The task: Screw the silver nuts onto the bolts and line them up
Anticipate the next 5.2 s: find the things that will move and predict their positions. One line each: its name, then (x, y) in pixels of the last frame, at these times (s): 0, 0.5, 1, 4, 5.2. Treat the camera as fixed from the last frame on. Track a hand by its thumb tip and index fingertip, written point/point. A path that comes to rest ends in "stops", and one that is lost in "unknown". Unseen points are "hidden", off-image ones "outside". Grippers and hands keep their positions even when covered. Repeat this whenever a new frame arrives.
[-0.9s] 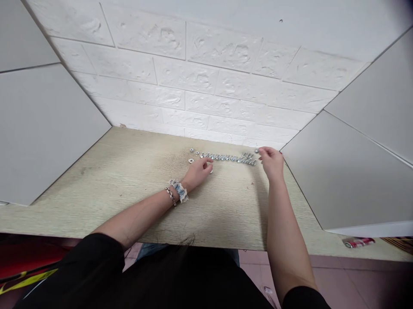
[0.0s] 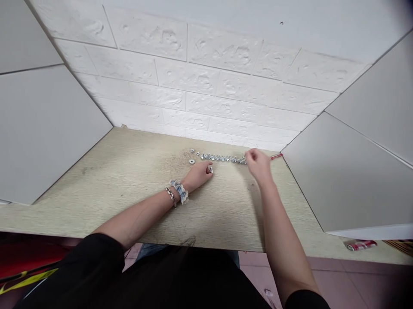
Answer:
silver bolt with nuts fitted: (210, 169) (213, 168) (271, 154) (264, 165) (264, 165)
single silver bolt: (244, 155) (244, 155) (244, 155) (244, 155) (212, 190)
left hand: (212, 174)/(214, 165) (212, 174)/(217, 162) (216, 173)/(220, 171) (216, 175)/(220, 175) (217, 191)/(216, 197)
right hand: (246, 153)/(243, 157) (213, 170)/(209, 173) (274, 153)/(273, 152) unknown

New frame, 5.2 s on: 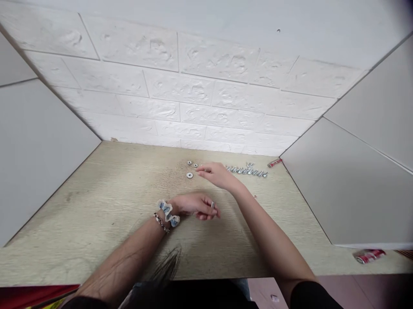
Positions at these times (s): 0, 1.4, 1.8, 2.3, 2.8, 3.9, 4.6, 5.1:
large silver washer: (190, 175) (190, 175) (190, 175) (189, 175) (188, 177) (178, 170) stops
small silver nut: (189, 162) (189, 162) (189, 162) (189, 162) hidden (187, 156) (179, 171) (180, 172)
single silver bolt: (213, 205) (213, 189) (180, 163) (168, 161) (168, 162) (176, 165) stops
pair of silver bolts: (250, 165) (247, 154) (207, 183) (210, 188) stops
left hand: (221, 213)/(219, 217) (217, 194)/(217, 199) (187, 161)/(189, 164) (176, 159)/(178, 160) (176, 159)/(179, 161) (176, 162)/(180, 161) stops
right hand: (198, 174)/(193, 176) (246, 155)/(242, 154) (211, 186)/(208, 191) (191, 178)/(189, 176) (189, 181)/(190, 177) (190, 164)/(188, 159) (198, 165)/(195, 164) (196, 164)/(194, 167)

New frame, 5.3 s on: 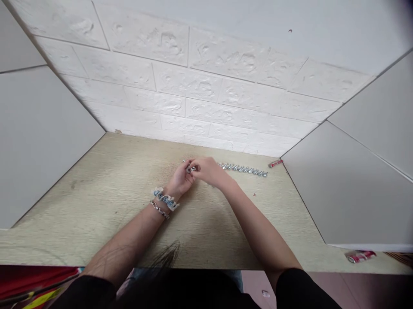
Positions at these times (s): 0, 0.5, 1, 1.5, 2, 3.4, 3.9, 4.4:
large silver washer: (188, 170) (201, 177) (205, 184) hidden hidden hidden hidden hidden
small silver nut: (189, 171) (202, 178) (205, 185) hidden hidden hidden hidden hidden
small silver nut: (192, 169) (203, 176) hidden hidden hidden hidden hidden hidden
single silver bolt: (187, 166) (203, 171) (208, 175) stops
left hand: (189, 160)/(193, 161) (205, 164)/(210, 164) (206, 171)/(210, 168) (215, 173)/(210, 180) (214, 180)/(209, 187) (216, 177)/(216, 180) (215, 178)/(216, 179) (210, 172)/(213, 174)
right hand: (195, 171)/(190, 173) (208, 174)/(203, 174) (207, 178)/(208, 181) (215, 172)/(211, 172) (212, 174)/(206, 173) unknown

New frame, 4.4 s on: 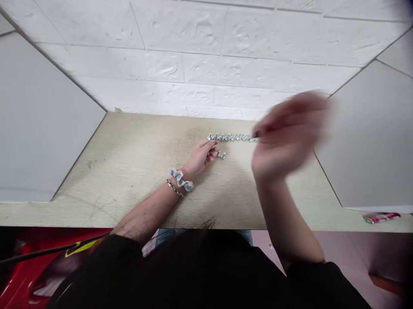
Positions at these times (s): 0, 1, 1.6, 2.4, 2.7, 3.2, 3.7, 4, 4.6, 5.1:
small silver nut: hidden (209, 149) (218, 143) (219, 144) (219, 145) (218, 143) (217, 139) (216, 145) stops
left hand: (215, 142)/(218, 145) (212, 139)/(215, 139) (222, 150)/(223, 155) (223, 147)/(226, 151) (220, 149)/(223, 151) (223, 153)/(221, 160) (219, 142)/(221, 149) (221, 145)/(220, 154) (219, 144)/(218, 151) (222, 149)/(223, 154)
right hand: (248, 121)/(227, 122) (211, 153)/(208, 150) (219, 146)/(216, 143) (222, 146)/(216, 143) (221, 147)/(217, 145) (215, 142)/(221, 147) (219, 145)/(209, 131) (216, 141)/(217, 134) (218, 142)/(209, 137) (219, 140)/(223, 154)

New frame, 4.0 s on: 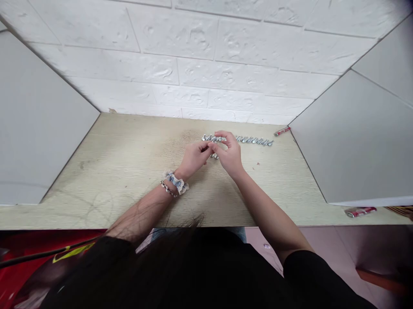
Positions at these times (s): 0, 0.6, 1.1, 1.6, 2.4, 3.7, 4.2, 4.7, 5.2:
left hand: (215, 146)/(215, 154) (213, 145)/(213, 152) (217, 149)/(217, 154) (213, 148)/(213, 153) (212, 149)/(213, 153) (211, 150)/(216, 146) (212, 149)/(216, 146) stops
right hand: (210, 142)/(212, 135) (212, 143)/(204, 139) (213, 141)/(218, 154) (212, 145)/(207, 146) stops

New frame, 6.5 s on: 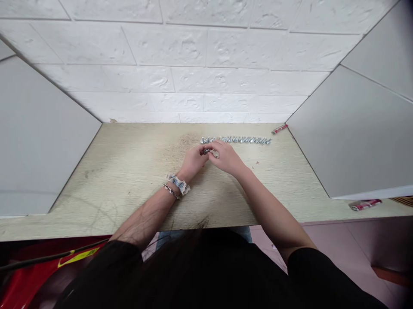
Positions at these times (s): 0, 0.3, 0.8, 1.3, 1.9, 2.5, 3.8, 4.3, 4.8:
small silver nut: (206, 151) (206, 149) (206, 144) (204, 143) (205, 145) (206, 147) stops
single silver bolt: (205, 151) (206, 149) (206, 143) (203, 142) (206, 144) (207, 147) stops
left hand: (209, 154)/(213, 151) (211, 153)/(213, 147) (210, 145)/(209, 140) (201, 137)/(206, 150) (203, 138)/(202, 152) (206, 142)/(202, 154) stops
right hand: (211, 153)/(204, 151) (211, 149)/(205, 149) (211, 144)/(210, 144) (210, 145)/(209, 143) (208, 150)/(205, 145) (210, 143)/(212, 153) (208, 145)/(213, 156) (207, 149)/(209, 155) (208, 152)/(204, 149)

